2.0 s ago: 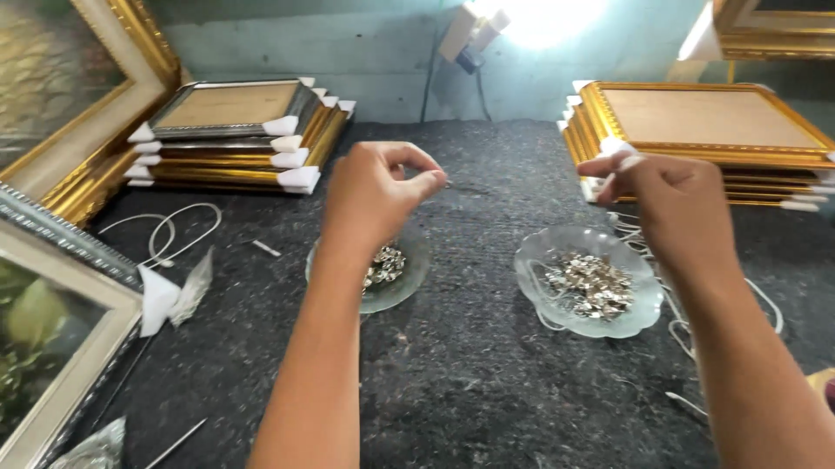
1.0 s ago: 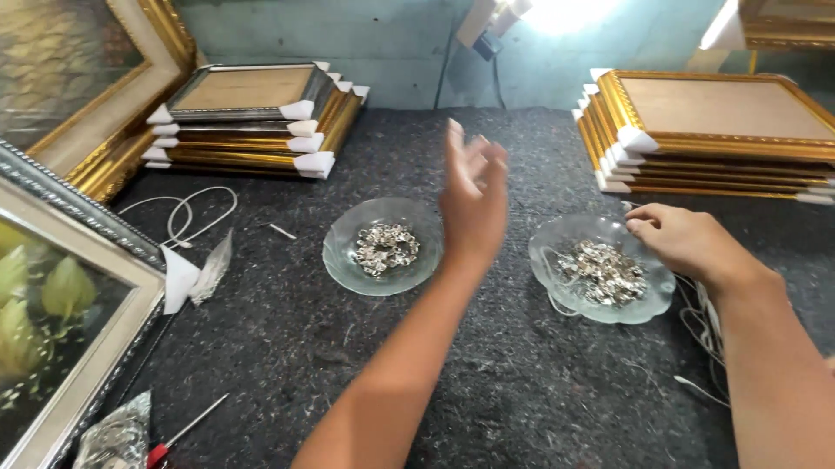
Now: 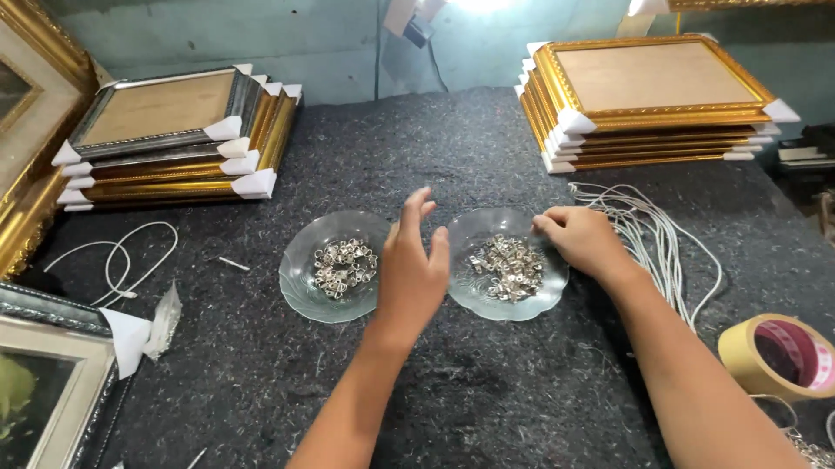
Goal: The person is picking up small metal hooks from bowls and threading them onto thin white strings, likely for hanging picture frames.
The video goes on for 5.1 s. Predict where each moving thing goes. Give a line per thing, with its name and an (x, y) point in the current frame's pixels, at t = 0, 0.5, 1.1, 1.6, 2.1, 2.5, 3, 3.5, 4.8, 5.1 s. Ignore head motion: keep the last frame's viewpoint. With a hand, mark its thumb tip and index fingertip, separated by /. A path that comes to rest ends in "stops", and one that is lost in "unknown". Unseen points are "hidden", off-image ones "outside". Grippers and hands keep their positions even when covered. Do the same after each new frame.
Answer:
scalloped glass bowl of metal hooks: (505, 263) (524, 253) stops
small metal hook: hidden hidden hidden (545, 223) (535, 230) (517, 224) (503, 221) (493, 216) (517, 222) (517, 220)
left hand: (440, 233)/(430, 190) (493, 236)/(447, 210) (470, 212)/(465, 202) (484, 214)/(483, 199) (513, 227)/(510, 214) (523, 233)/(518, 216) (504, 229)/(503, 237) (490, 220)/(489, 209) (514, 221)/(506, 219) (511, 219)/(508, 216)
right hand: (534, 219)/(534, 231) (566, 217)/(567, 231) (535, 267)/(529, 241) (553, 235)/(545, 225) (542, 231)/(536, 232) (526, 230)/(514, 228) (537, 259)/(533, 252) (543, 242)/(537, 237) (526, 229)/(516, 210) (525, 230)/(517, 213)

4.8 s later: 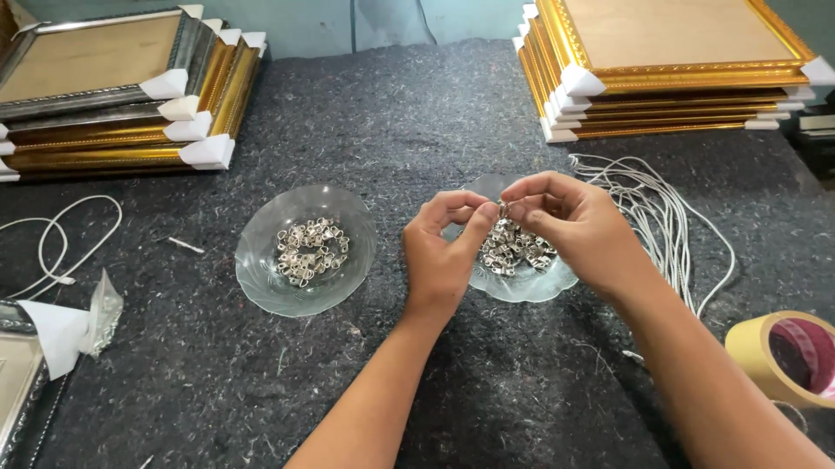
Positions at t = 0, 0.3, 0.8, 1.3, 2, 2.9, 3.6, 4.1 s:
left hand: (499, 206)/(490, 203) (495, 204)/(492, 200) (490, 206)/(485, 184) (503, 208)/(482, 183) (508, 213)/(481, 184) (499, 206)/(499, 211) (496, 215)/(495, 242) (494, 214)/(492, 245)
right hand: (513, 216)/(502, 192) (512, 218)/(503, 196) (513, 206)/(513, 201) (500, 230)/(510, 184) (502, 218)/(527, 169) (518, 202)/(511, 185) (513, 215)/(503, 208) (518, 210)/(501, 205)

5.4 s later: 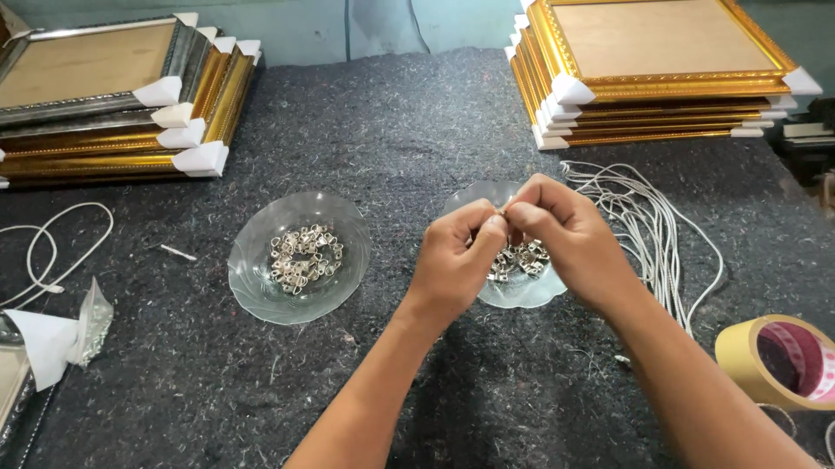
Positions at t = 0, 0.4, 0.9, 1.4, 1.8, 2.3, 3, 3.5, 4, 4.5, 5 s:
small metal hook: (502, 211) (516, 208) (477, 177) (224, 191) hidden hidden hidden hidden hidden hidden hidden
small metal hook: hidden hidden hidden hidden hidden hidden hidden (514, 233) (486, 216) stops
left hand: (500, 222)/(499, 252) (508, 220)/(509, 211) (466, 189)/(470, 187) (216, 199)/(223, 216) (209, 206)/(211, 250) (185, 140)/(260, 159) (475, 232)/(481, 227) (507, 255)/(507, 236) (483, 222)/(486, 214) stops
right hand: (510, 208)/(507, 227) (529, 189)/(524, 213) (540, 178)/(520, 206) (527, 188)/(510, 213) (535, 186)/(519, 209) (548, 176)/(531, 197) (518, 254)/(517, 247) (513, 237)/(517, 242) (522, 250)/(517, 246) (522, 247)/(532, 247) (519, 223)/(506, 208)

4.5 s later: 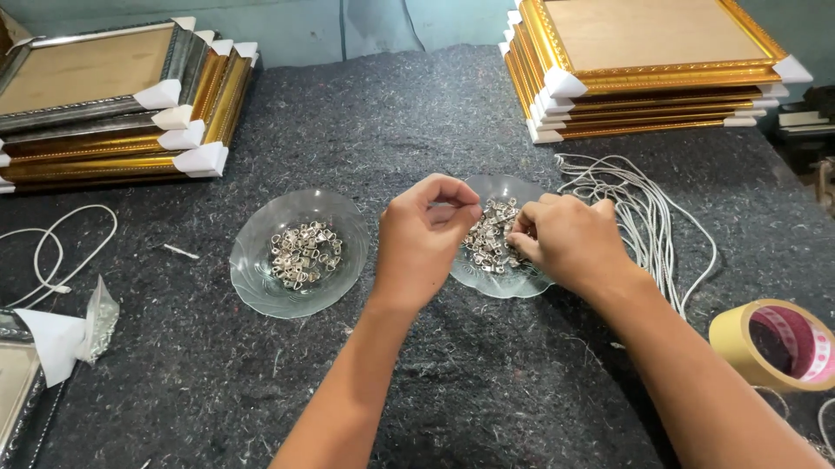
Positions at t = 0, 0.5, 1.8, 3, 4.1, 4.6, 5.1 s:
small metal hook: (480, 207) (481, 209) (482, 215) (489, 200) (487, 200) (488, 195) (494, 196)
left hand: (476, 212)/(478, 203) (477, 215)/(475, 205) (470, 222)/(468, 203) (473, 217)/(484, 183) (474, 195)/(459, 181) (493, 199)/(463, 190) (488, 201)/(468, 185)
right hand: (515, 238)/(524, 237) (510, 213)/(497, 199) (513, 208)/(497, 195) (501, 206)/(493, 187) (491, 208)/(499, 194) (494, 203)/(497, 195) (490, 217)/(494, 189)

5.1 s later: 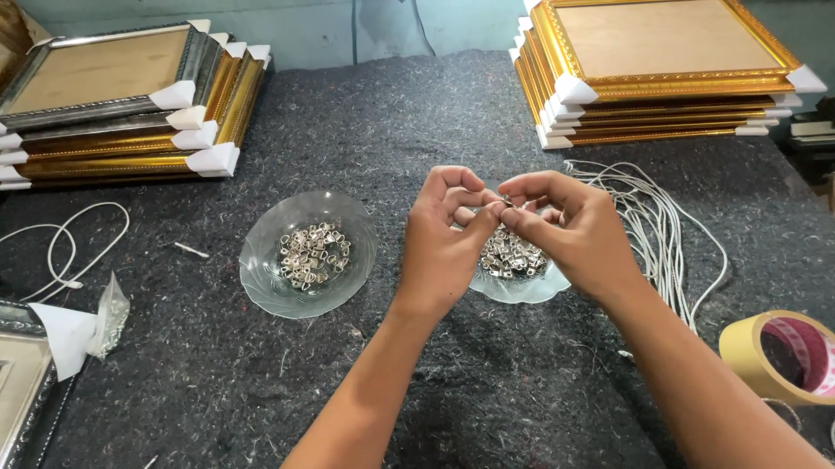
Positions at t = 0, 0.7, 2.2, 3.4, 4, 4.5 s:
small metal hook: (505, 202) (509, 204) (507, 192) (519, 192) (511, 192) (510, 194)
left hand: (498, 207)/(479, 190) (497, 217)/(482, 183) (501, 205)/(501, 198) (518, 205)/(516, 201) (498, 205)/(501, 202) (496, 200)/(499, 197)
right hand: (501, 223)/(504, 195) (507, 208)/(511, 197) (509, 199)/(525, 176) (524, 192)/(521, 193) (526, 191)/(514, 192) (514, 202)/(516, 189)

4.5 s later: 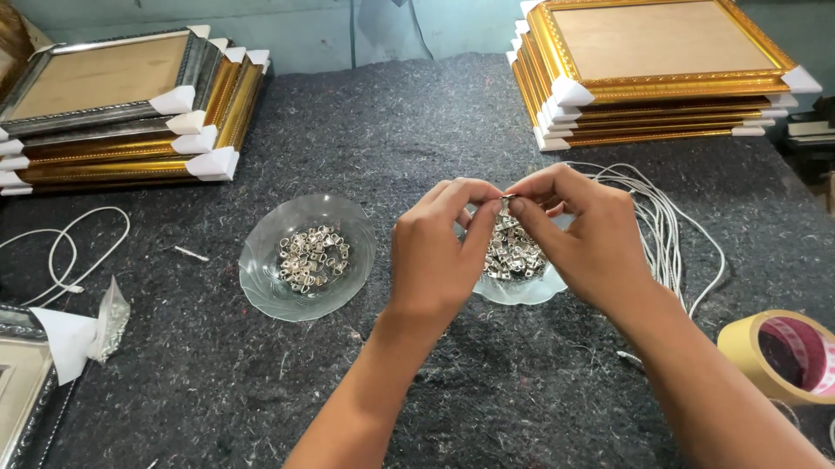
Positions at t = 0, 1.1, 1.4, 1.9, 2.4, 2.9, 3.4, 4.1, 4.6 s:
small metal hook: (506, 197) (507, 204) (501, 209) (502, 205) (510, 200) (507, 201) (503, 206) (277, 210) hidden
left hand: (492, 203)/(495, 200) (493, 222)/(489, 242) (489, 219)/(481, 234) (490, 214)/(488, 232) (496, 205)/(501, 205) (492, 212)/(492, 206) (495, 210)/(496, 204) (273, 214)/(268, 226) (198, 205)/(195, 245)
right hand: (510, 205)/(512, 192) (518, 221)/(519, 251) (511, 217)/(512, 248) (513, 207)/(499, 212) (535, 180)/(510, 210) (528, 183)/(504, 208) (508, 196)/(499, 206) (523, 181)/(510, 196) (533, 184)/(526, 195)

